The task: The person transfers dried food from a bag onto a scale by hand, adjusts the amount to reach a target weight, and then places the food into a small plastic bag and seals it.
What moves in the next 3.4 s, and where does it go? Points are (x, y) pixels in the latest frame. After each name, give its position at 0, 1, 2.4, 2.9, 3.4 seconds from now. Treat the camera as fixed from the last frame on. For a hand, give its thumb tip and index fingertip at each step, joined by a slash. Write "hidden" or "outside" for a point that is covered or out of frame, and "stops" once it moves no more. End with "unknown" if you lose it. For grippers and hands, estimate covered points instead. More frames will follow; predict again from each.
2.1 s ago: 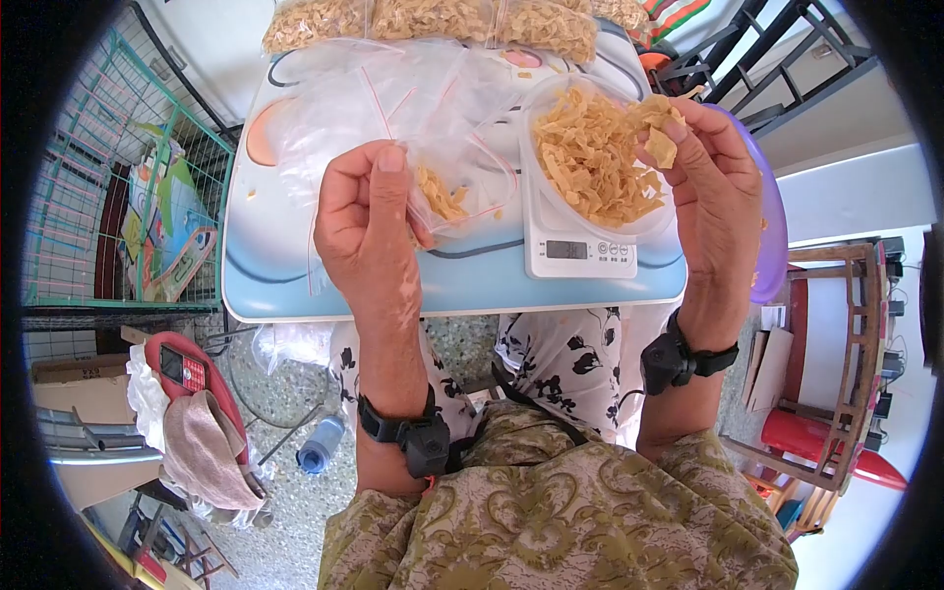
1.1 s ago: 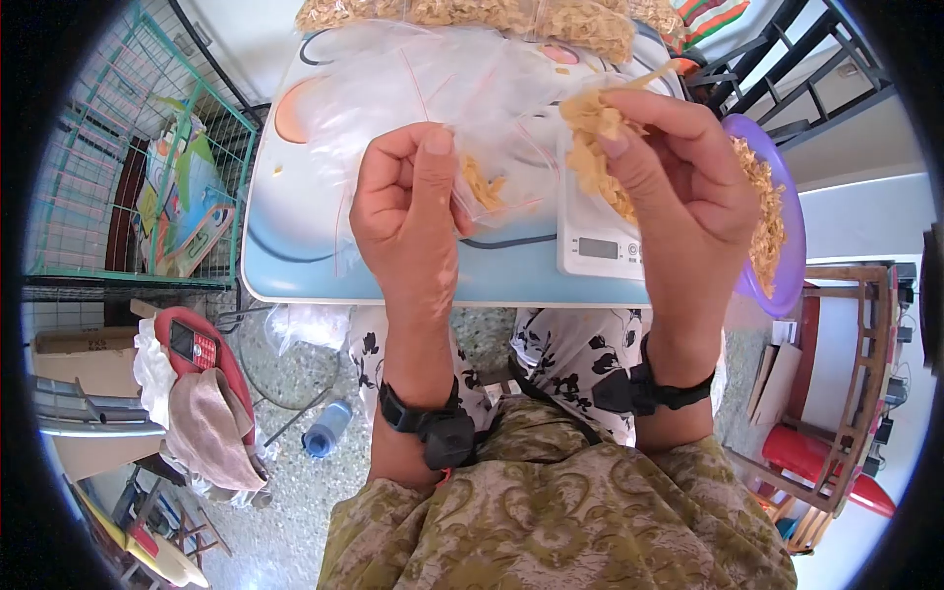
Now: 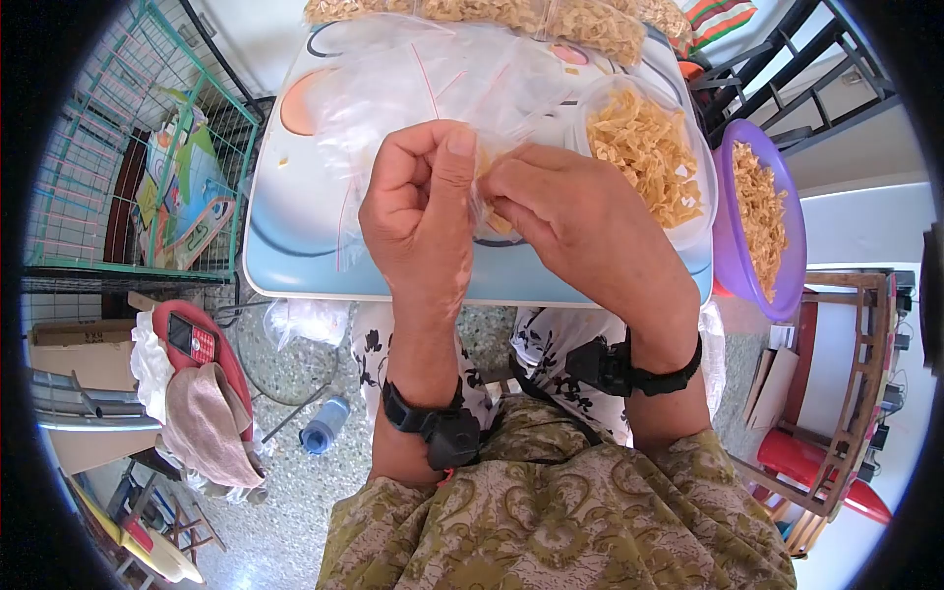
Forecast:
clear zip bag with red seal line: (494, 180) (483, 183) (472, 175) (484, 181) (485, 182)
clump of dried yellow food strips: (494, 170) (481, 180) (472, 165) (486, 175) (479, 173)
left hand: (457, 130)/(460, 132) (439, 128)/(446, 130) (400, 129)/(415, 129) (415, 128)/(429, 126) (436, 129)/(442, 131)
right hand: (508, 201)/(508, 190) (507, 197)/(495, 175) (530, 199)/(531, 176) (537, 208)/(543, 192) (519, 239)/(497, 194)

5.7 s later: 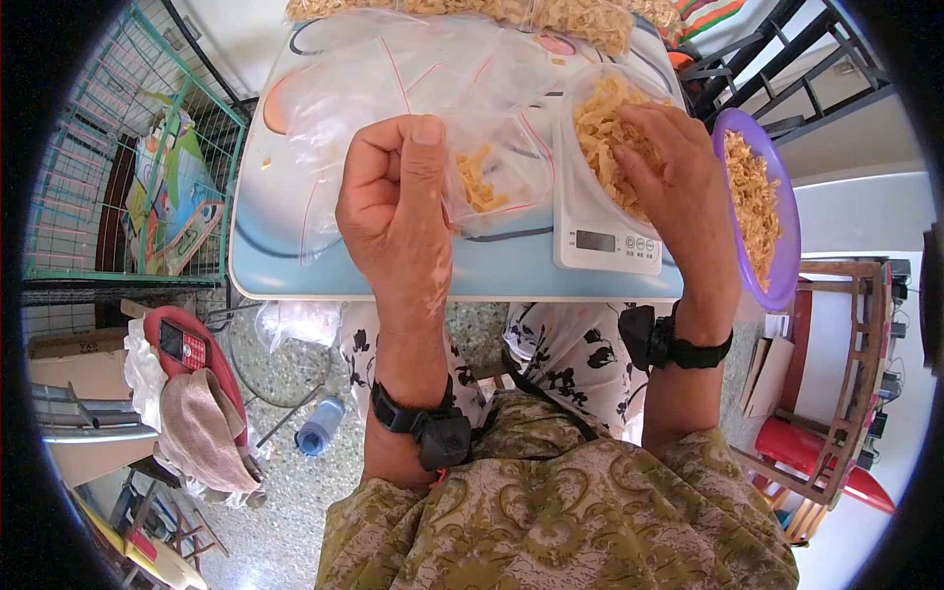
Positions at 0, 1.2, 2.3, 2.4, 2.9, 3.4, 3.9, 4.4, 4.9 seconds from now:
clear zip bag with red seal line: hidden (488, 175) (496, 164) (501, 161) (517, 167) stops
clump of curly dried yellow food strips: hidden hidden (646, 115) (646, 116) (628, 130) (635, 128) (631, 125) (627, 123) (708, 134)
right hand: (633, 149)/(636, 111) (640, 143)/(638, 122) (678, 116)/(677, 106) (676, 119)/(676, 106) (661, 148)/(667, 115) (675, 145)/(676, 126) (635, 163)/(637, 106) (662, 140)/(660, 123) (733, 136)/(722, 113)

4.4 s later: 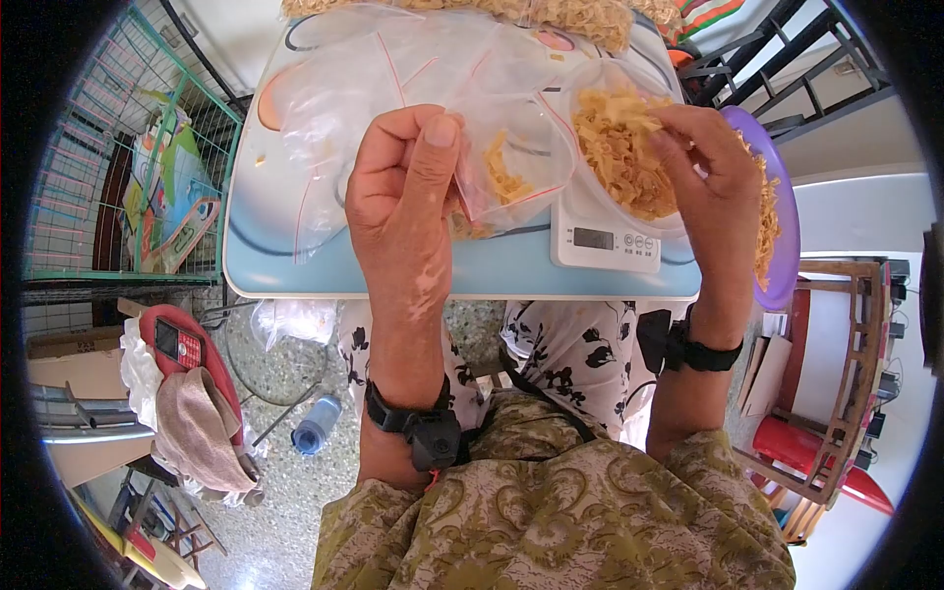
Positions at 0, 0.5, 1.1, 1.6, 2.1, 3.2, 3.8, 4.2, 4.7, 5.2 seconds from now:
clear zip bag with red seal line: (515, 163) (515, 164) (518, 164) (493, 170) (493, 176) (495, 178) (496, 181) (488, 181) (488, 173) (482, 173)
clump of curly dried yellow food strips: (627, 118) (710, 131) (618, 130) (509, 170) (495, 167) (500, 173) (507, 180) (508, 181) (488, 167) (478, 168)
right hand: (663, 136)/(660, 119) (735, 132)/(723, 109) (649, 121)/(631, 86) (541, 156)/(516, 136) (532, 169)/(531, 138) (517, 178)/(511, 144) (524, 183)/(519, 162) (516, 196)/(505, 167) (537, 173)/(522, 136) (536, 173)/(517, 149)

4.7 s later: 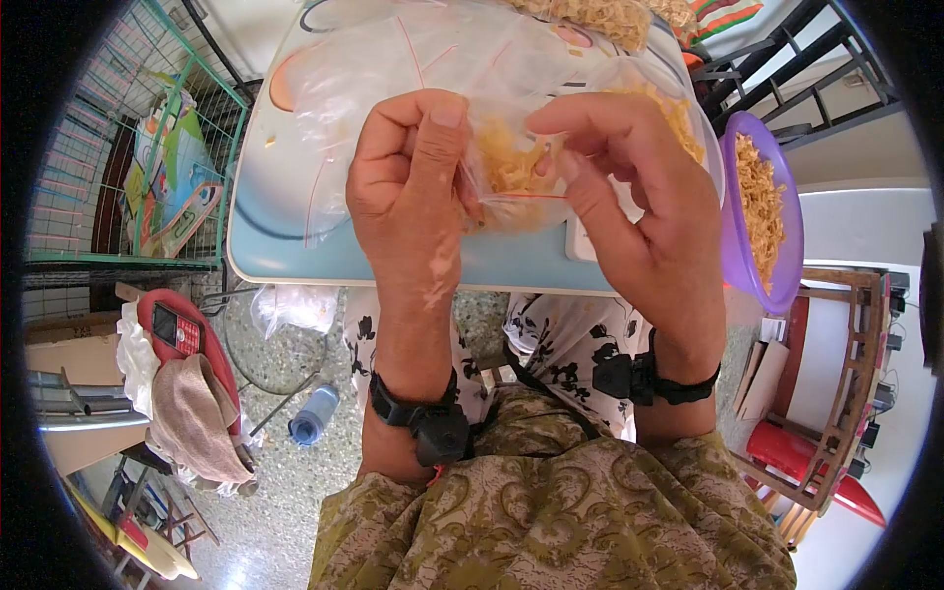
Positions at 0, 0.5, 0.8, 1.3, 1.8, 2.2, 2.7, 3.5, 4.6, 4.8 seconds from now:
clear zip bag with red seal line: (513, 162) (507, 162) (505, 162) (490, 162) (492, 160) (493, 161) (470, 157) (478, 147) (483, 151) (489, 145)
left hand: (448, 102)/(457, 106) (445, 105)/(454, 107) (440, 102)/(449, 104) (448, 102)/(456, 107) (453, 105)/(461, 108) (459, 108)/(465, 109) (413, 105)/(413, 102) (501, 122)/(476, 101) (476, 106)/(465, 106) (444, 102)/(442, 96)
right hand: (564, 164)/(552, 126) (561, 164)/(543, 140) (568, 172)/(548, 149) (527, 217)/(507, 186) (516, 227)/(515, 201) (500, 234)/(517, 221) (508, 186)/(508, 165) (525, 112)/(511, 95) (496, 164)/(509, 114) (532, 150)/(523, 107)

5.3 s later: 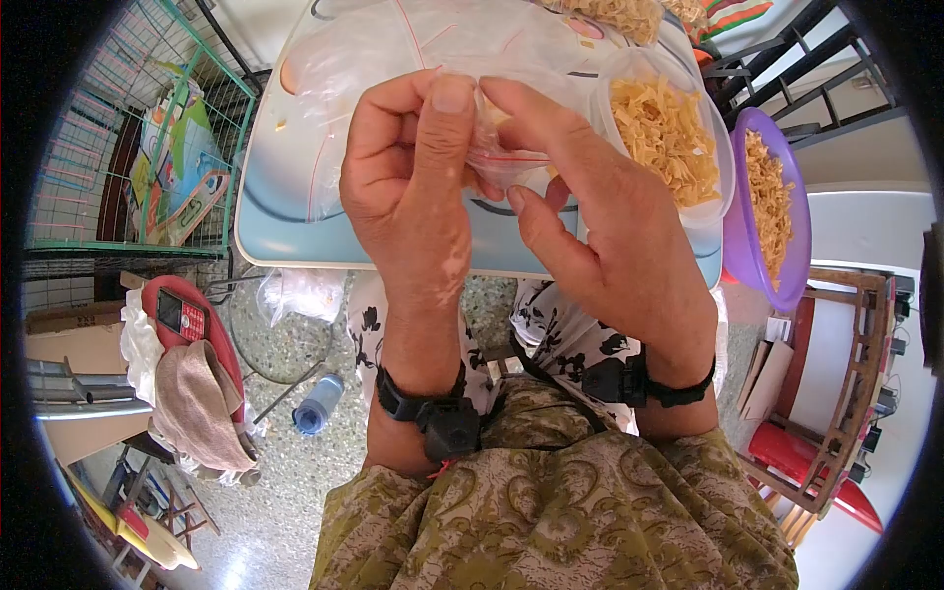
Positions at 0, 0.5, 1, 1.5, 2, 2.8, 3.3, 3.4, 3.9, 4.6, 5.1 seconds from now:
clear zip bag with red seal line: (504, 133) (506, 132) (503, 133) (508, 133) (515, 137) stops
left hand: (442, 80)/(450, 80) (475, 92)/(480, 92) (443, 82)/(442, 85) (443, 84)/(453, 84) (436, 80)/(450, 81) (436, 84)/(455, 83) (441, 86)/(459, 83) (442, 85)/(460, 82) (450, 84)/(466, 80) (446, 80)/(462, 81) (439, 79)/(456, 79)
right hand: (528, 186)/(506, 102) (527, 188)/(516, 145) (535, 169)/(522, 145) (529, 183)/(522, 156) (655, 116)/(657, 95) (642, 133)/(645, 95) (639, 130)/(652, 86) (640, 134)/(651, 84) (629, 137)/(632, 88) (626, 134)/(627, 89) (626, 124)/(626, 99)

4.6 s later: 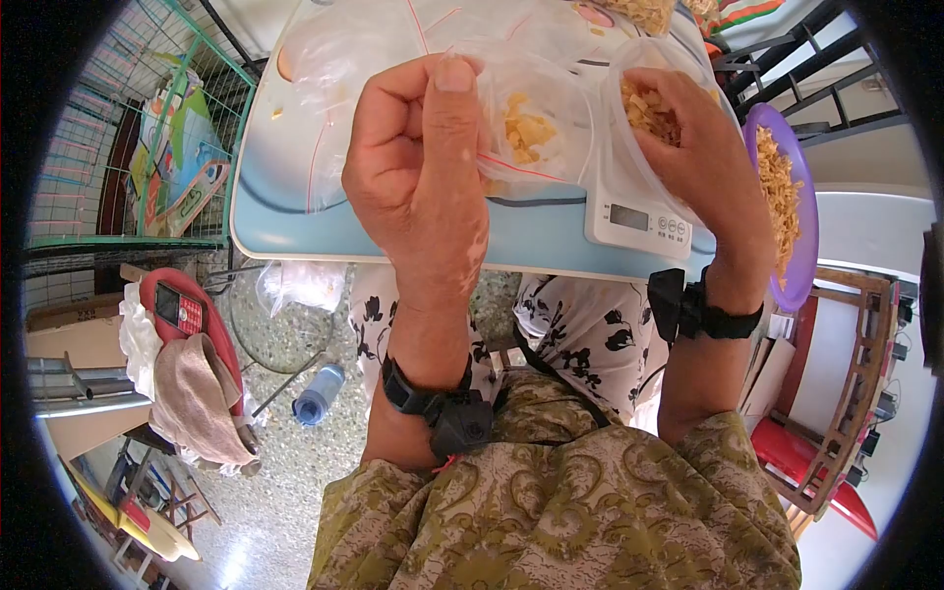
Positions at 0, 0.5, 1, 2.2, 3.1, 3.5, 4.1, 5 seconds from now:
clear zip bag with red seal line: (533, 125) (528, 124) hidden (531, 126) (533, 127) (528, 125) (536, 127) (574, 124)
handful of dried yellow food pieces: hidden hidden hidden (669, 109) (668, 116) (659, 118) (683, 105) (693, 95)
right hand: (638, 125)/(640, 79) (638, 115)/(639, 89) (660, 105)/(667, 83) (668, 115)/(673, 88) (664, 119)/(667, 94) (650, 127)/(658, 96) (695, 112)/(689, 81) (722, 101)/(717, 76)

